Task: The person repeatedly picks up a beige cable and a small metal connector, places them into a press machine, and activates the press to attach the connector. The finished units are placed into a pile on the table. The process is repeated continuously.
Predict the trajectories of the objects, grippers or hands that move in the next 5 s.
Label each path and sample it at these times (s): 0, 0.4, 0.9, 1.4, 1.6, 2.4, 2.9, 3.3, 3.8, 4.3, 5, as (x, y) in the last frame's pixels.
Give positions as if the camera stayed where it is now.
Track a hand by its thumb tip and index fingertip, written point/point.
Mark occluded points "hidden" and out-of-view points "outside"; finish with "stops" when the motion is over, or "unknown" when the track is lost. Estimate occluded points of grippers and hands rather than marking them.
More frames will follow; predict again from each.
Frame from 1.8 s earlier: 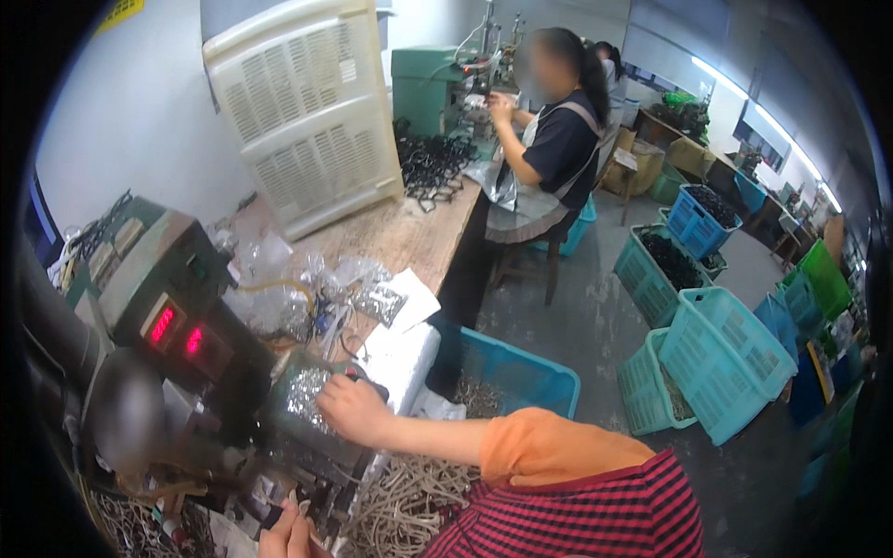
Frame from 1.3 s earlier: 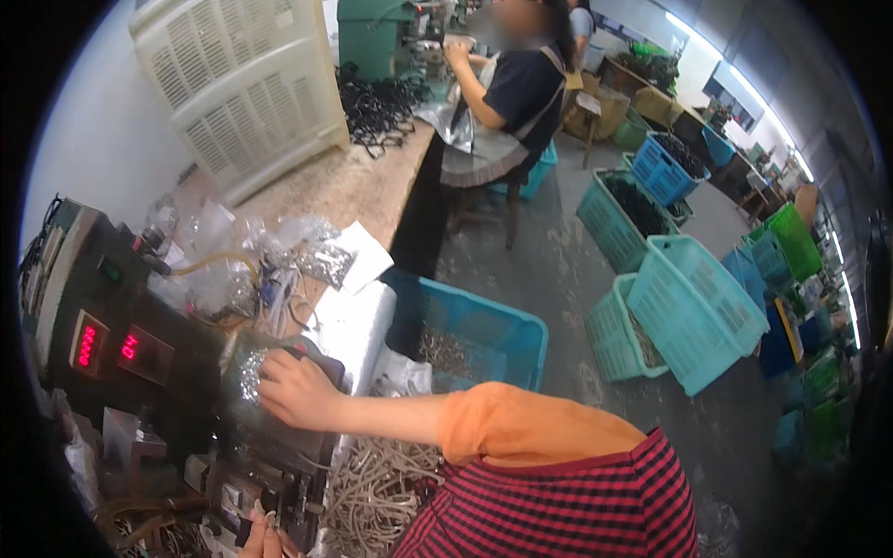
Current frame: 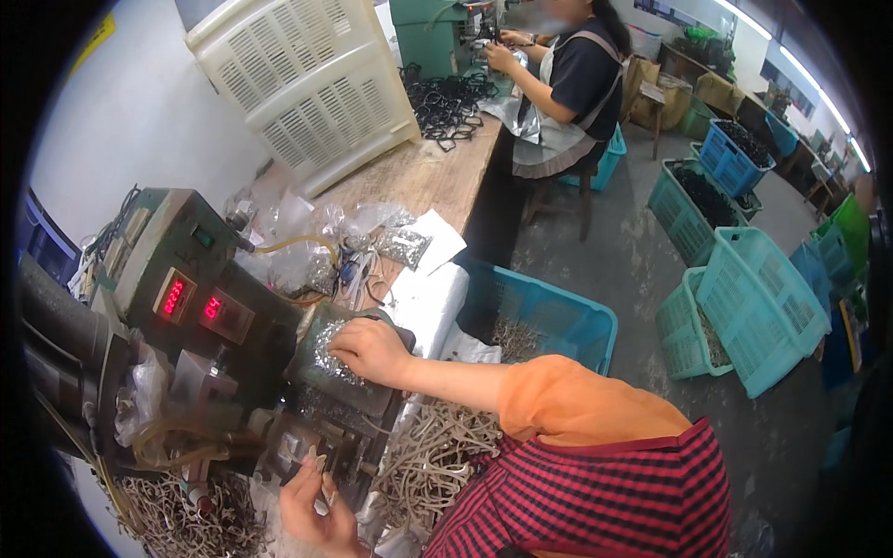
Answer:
beige branched cable: hidden hidden hidden hidden hidden (256, 519) (284, 506) (315, 463) (318, 476) stops
beige branched cable: hidden hidden hidden hidden hidden hidden hidden hidden outside outside (249, 535)
left hand: (324, 474)/(321, 472) (326, 474)/(321, 472) (324, 483)/(320, 479) (288, 549)/(275, 541) (247, 551)/(253, 553) (253, 519)/(251, 521) (304, 512)/(300, 516) (345, 473)/(335, 474) (356, 493)/(337, 489) outside (253, 534)/(249, 531)
right hand: (334, 355)/(338, 351) (338, 353)/(334, 350) (336, 355)/(329, 350) (355, 344)/(347, 341) (340, 357)/(332, 354) (295, 428)/(273, 392) (330, 435)/(292, 410) (352, 348)/(351, 341) (341, 337)/(332, 331) (355, 341)/(349, 335) (288, 427)/(270, 393)

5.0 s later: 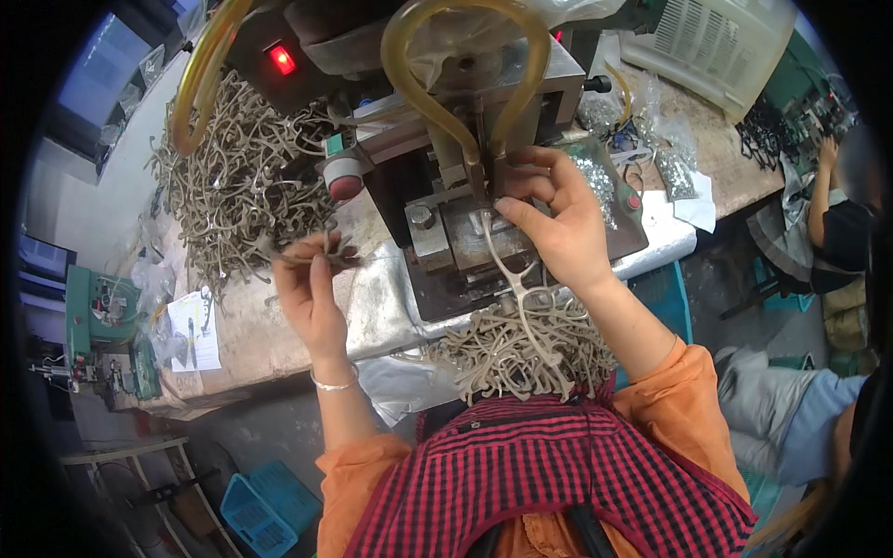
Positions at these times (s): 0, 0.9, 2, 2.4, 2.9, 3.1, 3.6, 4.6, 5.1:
beige branched cable: (318, 255) (539, 262) (527, 277) (527, 277) hidden hidden hidden hidden hidden
beige branched cable: hidden (306, 291) (310, 252) (312, 238) (331, 182) (481, 280) (544, 264) (538, 287) (538, 287)
left hand: (315, 254)/(314, 248) (508, 297)/(528, 293) (307, 259)/(291, 252) (299, 254)/(294, 241) (332, 198)/(311, 189) (437, 301)/(434, 300) (506, 297)/(529, 289) (341, 194)/(338, 193) (325, 230)/(317, 222)
right hand: (504, 201)/(517, 157) (577, 189)/(579, 186) (561, 190)/(566, 185) (520, 203)/(521, 181) (494, 210)/(514, 151) (536, 248)/(538, 188) (591, 199)/(597, 191) (550, 195)/(546, 185) (540, 212)/(537, 197)

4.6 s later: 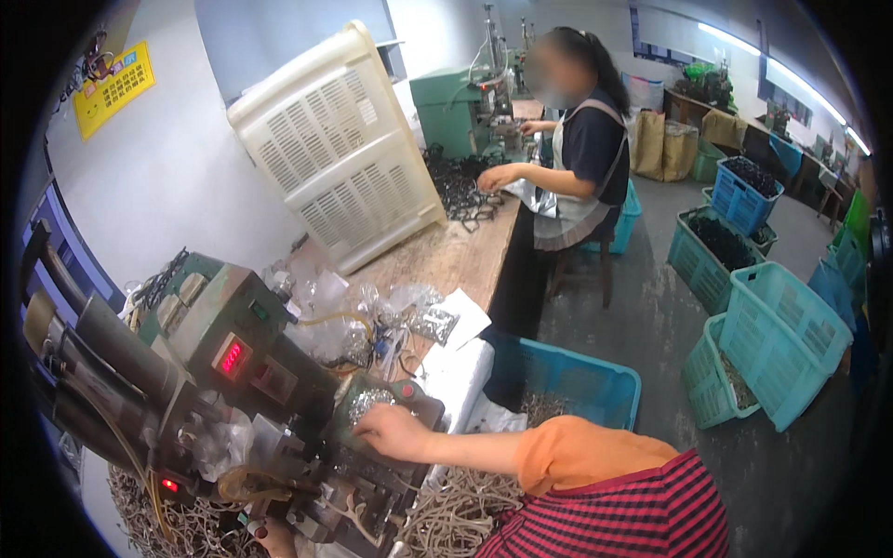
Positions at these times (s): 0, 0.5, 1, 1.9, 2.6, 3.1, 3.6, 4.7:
beige branched cable: hidden hidden (257, 535) (371, 490) (374, 504) (374, 504) hidden hidden
beige branched cable: hidden hidden hidden hidden hidden hidden outside (412, 473)
left hand: (276, 522)/(273, 523) (281, 553)/(272, 551) (255, 537)/(241, 539) (385, 520)/(375, 515) (199, 506)/(196, 513) (257, 533)/(252, 535) outside outside
right hand: (366, 436)/(359, 432) (354, 463)/(346, 455) (324, 488)/(309, 458) (389, 401)/(390, 398) (376, 429)/(370, 422) (333, 470)/(319, 448) (331, 489)/(308, 454) (380, 413)/(373, 407)

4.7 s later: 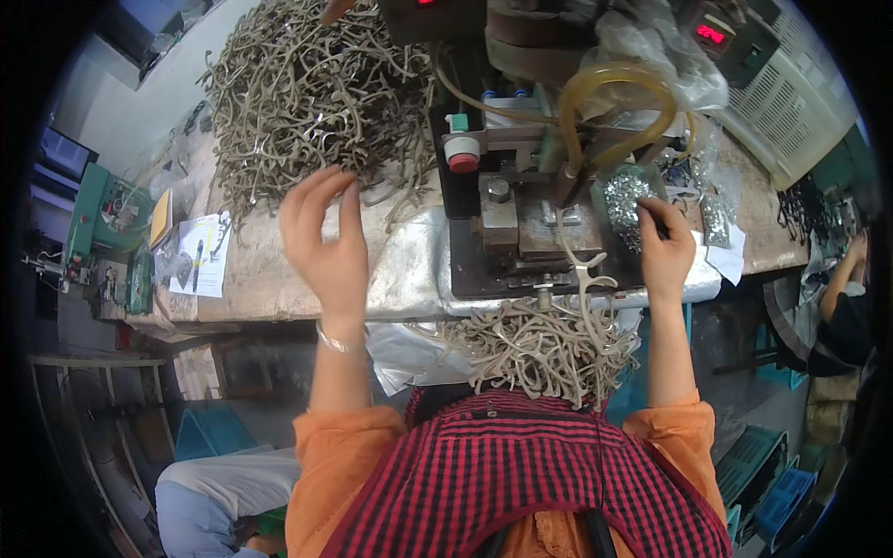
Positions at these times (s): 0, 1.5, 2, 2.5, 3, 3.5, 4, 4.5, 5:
beige branched cable: hidden hidden hidden hidden (377, 185) (388, 232) (438, 145) (587, 259) (591, 269)
left hand: (366, 194)/(359, 184) (545, 310)/(556, 307) (555, 288)/(587, 284) (406, 145)/(402, 136) (385, 191)/(379, 185) (385, 222)/(369, 202) (446, 142)/(403, 129) (565, 292)/(578, 290) (571, 292)/(582, 288)
right hand: (641, 212)/(641, 200) (641, 229)/(649, 212) (609, 191)/(616, 184) (635, 195)/(635, 185) (648, 232)/(649, 222) (602, 192)/(601, 182) (561, 205)/(584, 156) (632, 196)/(635, 177) (621, 189)/(625, 188)

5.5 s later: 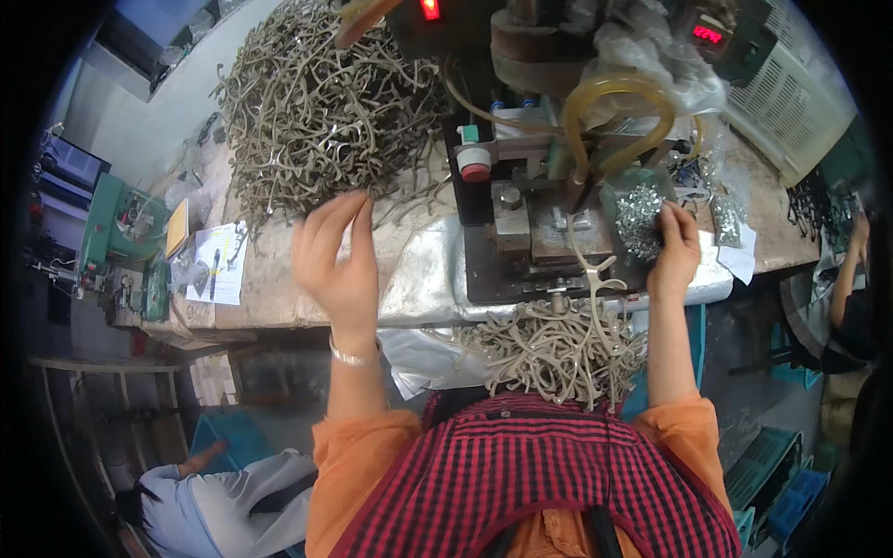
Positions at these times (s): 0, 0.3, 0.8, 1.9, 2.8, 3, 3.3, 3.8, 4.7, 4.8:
beige branched cable: hidden hidden (428, 222) (589, 280) (589, 278) (589, 278) (589, 278) hidden hidden hidden
beige branched cable: hidden hidden hidden (442, 201) (404, 215) (391, 210) (421, 229) (540, 297) (594, 277) (594, 277)
left hand: (370, 211)/(367, 202) (396, 200)/(398, 199) (418, 204)/(425, 210) (582, 261)/(609, 270) (397, 221)/(393, 214) (402, 205)/(399, 195) (405, 207)/(419, 208) (518, 254)/(563, 240) (450, 244)/(455, 232) (414, 198)/(415, 186)
right hand: (664, 212)/(663, 203) (645, 216)/(647, 207) (588, 209)/(610, 183) (622, 224)/(624, 211) (682, 256)/(684, 247) (655, 247)/(655, 232) (581, 208)/(598, 165) (611, 222)/(620, 183) (664, 229)/(665, 221) (659, 224)/(659, 217)

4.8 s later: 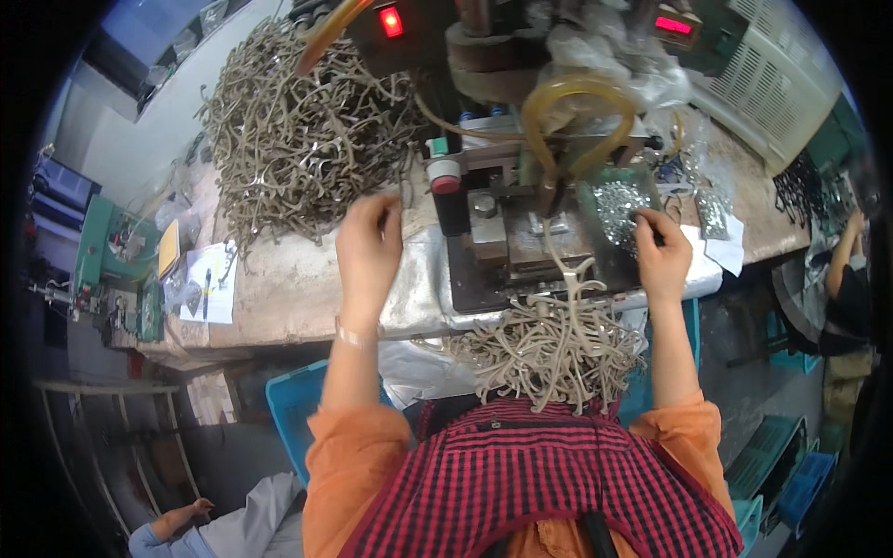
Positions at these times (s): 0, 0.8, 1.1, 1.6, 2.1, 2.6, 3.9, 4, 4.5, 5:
beige branched cable: (406, 181) (391, 227) (411, 167) (570, 277) (529, 269) (529, 269) hidden hidden hidden hidden
left hand: (394, 213)/(394, 201) (366, 214)/(364, 215) (381, 168)/(366, 162) (559, 294)/(565, 294) (479, 285)/(485, 269) (390, 203)/(381, 208) (540, 304)/(549, 304) (546, 302)/(556, 303) (545, 300)/(566, 290) (331, 181)/(325, 166)
right hand: (641, 221)/(640, 213) (560, 208)/(573, 173) (549, 213)/(559, 164) (628, 214)/(634, 208) (615, 209)/(616, 202) (619, 216)/(614, 208) (643, 260)/(653, 245) (637, 254)/(646, 243) (603, 221)/(604, 211) (627, 204)/(631, 201)

